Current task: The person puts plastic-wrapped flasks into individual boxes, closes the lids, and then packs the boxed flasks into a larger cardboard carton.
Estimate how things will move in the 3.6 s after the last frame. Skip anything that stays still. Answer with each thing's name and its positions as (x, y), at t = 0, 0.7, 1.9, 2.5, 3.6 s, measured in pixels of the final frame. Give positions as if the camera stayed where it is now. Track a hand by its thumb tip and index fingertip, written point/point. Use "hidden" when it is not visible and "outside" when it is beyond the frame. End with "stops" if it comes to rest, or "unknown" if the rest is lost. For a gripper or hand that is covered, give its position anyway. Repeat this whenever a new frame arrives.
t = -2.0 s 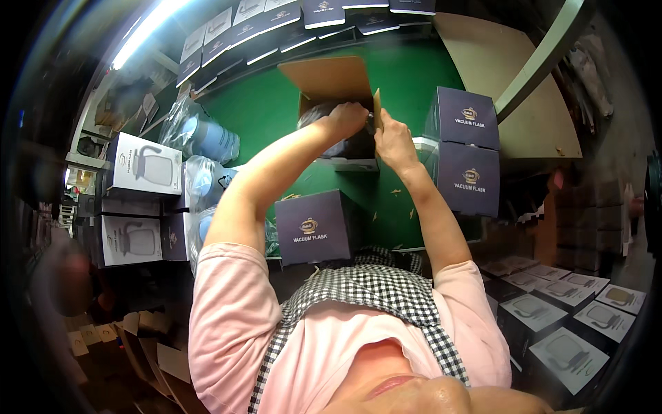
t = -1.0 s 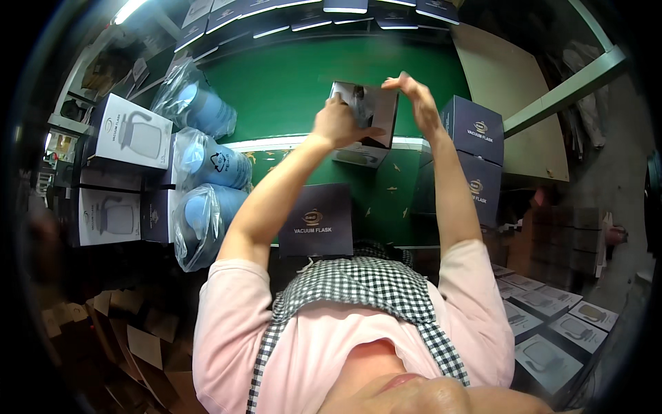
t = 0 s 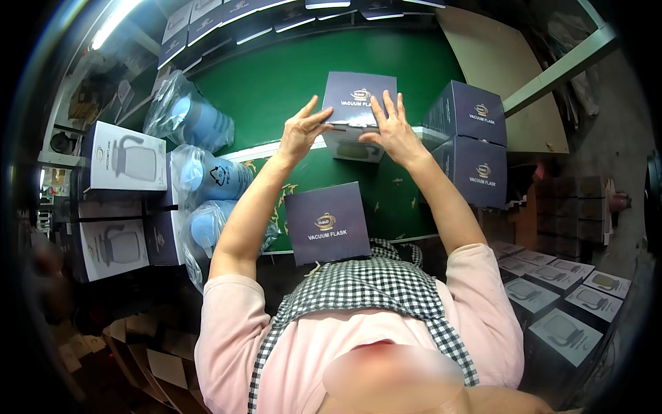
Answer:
purple vacuum flask box: (359, 112) (359, 113) (361, 116) (360, 112) (348, 151)
left hand: (332, 128)/(333, 111) (334, 136)/(331, 115) (349, 120)/(345, 107) (342, 104)/(334, 101) (310, 168)/(308, 157)
right hand: (362, 138)/(375, 98) (372, 145)/(373, 112) (363, 150)/(358, 142) (357, 135)/(368, 116) (389, 215)/(399, 191)

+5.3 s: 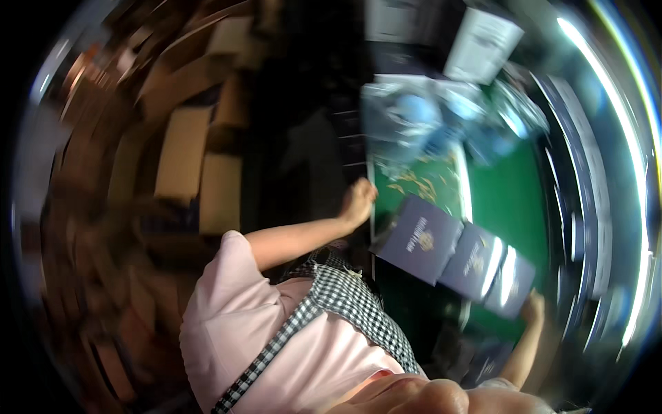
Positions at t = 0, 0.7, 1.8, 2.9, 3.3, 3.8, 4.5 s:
purple vacuum flask box: (473, 262) (340, 229) (107, 159) (117, 167) (115, 167) (109, 169) (109, 169)
purple vacuum flask box: (419, 238) (281, 199) (102, 200) (107, 192) stops
purple vacuum flask box: (509, 283) (410, 263) (117, 121) (114, 144) stops
left hand: (374, 189)/(371, 200) (262, 166)/(280, 174) (97, 211)/(103, 201) (128, 211)/(123, 215) (127, 209)/(121, 212) (129, 199)/(131, 207) (183, 278)/(189, 283)
right hand: (526, 286)/(526, 289) (386, 171)/(379, 172) (115, 108)/(116, 115) (125, 148)/(127, 158) (128, 168)/(132, 186) (168, 153)/(160, 158) (141, 259)/(143, 261)

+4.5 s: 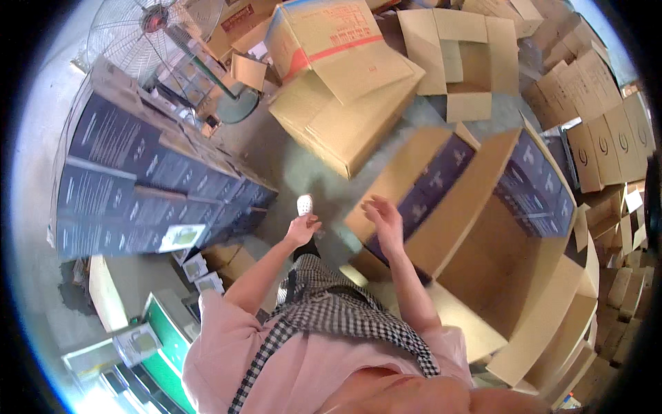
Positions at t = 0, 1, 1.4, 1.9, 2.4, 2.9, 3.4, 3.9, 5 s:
carton with red and blue stripes: (331, 43) (309, 11) outside hidden outside stops
closed plain cardboard carton: (346, 116) (346, 116) (346, 116) (346, 116) (346, 116) (350, 105) (345, 99) (352, 86) (371, 33)
left hand: (320, 225)/(315, 218) (245, 93)/(250, 106) (247, 27)/(260, 28) unknown
right hand: (373, 208)/(372, 200) (312, 15)/(312, 17) outside unknown

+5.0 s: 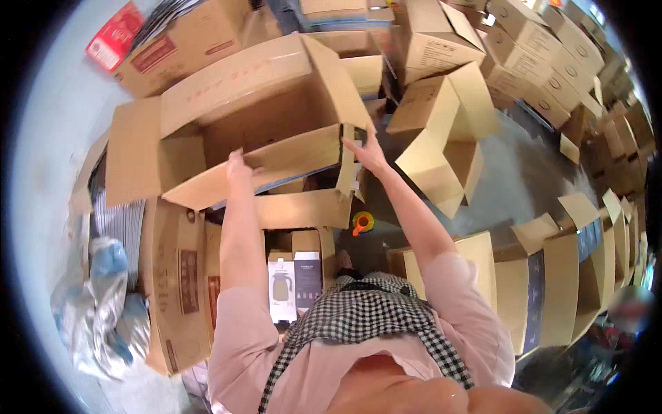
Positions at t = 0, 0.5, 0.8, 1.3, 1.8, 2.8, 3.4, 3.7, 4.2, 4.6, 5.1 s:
open carton with red print: (253, 124) (307, 82) (488, 38) (471, 18) (458, 4) hidden hidden hidden hidden hidden hidden
stack of flattened flask boxes: hidden hidden hidden (330, 54) (330, 54) (330, 54) (343, 92) (343, 88) (342, 58) (338, 56) (336, 51)
left hand: (235, 144)/(239, 150) (252, 152)/(245, 135) outside (315, 160)/(309, 168) (321, 195)/(317, 201) (330, 91)/(333, 93) (344, 83)/(333, 92) (343, 77)/(334, 84) (340, 81)/(338, 67) (338, 75)/(344, 65) (339, 68)/(344, 59)
right hand: (344, 142)/(369, 125) (410, 168)/(422, 153) (462, 92)/(474, 91) outside (351, 126)/(356, 112) (363, 86)/(364, 87) (356, 79)/(360, 81) (355, 83)/(361, 84) (358, 75)/(354, 72) (359, 74)/(354, 68) (361, 65)/(358, 60)

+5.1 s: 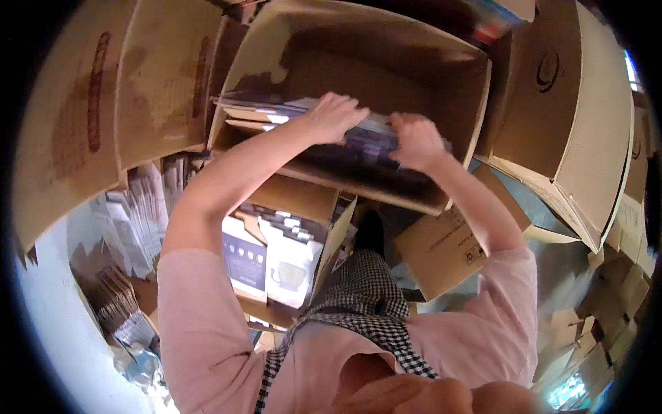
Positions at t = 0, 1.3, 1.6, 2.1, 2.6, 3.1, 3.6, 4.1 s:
stack of flattened flask boxes: (331, 137) (346, 112) (233, 413) (261, 268) (254, 265) stops
open plain brown carton: (352, 103) (352, 103) (352, 103) (352, 103) (342, 76) (419, 76) hidden hidden
left hand: (345, 137)/(364, 108) (344, 92)/(384, 68) (162, 330)/(232, 244) (232, 256)/(222, 208) (235, 231)/(217, 208) (259, 277)/(244, 243) unknown
right hand: (398, 149)/(397, 124) (421, 127)/(415, 75) (467, 379)/(529, 331) (284, 204)/(291, 188) (403, 172)/(413, 169) (433, 348)/(464, 336) unknown

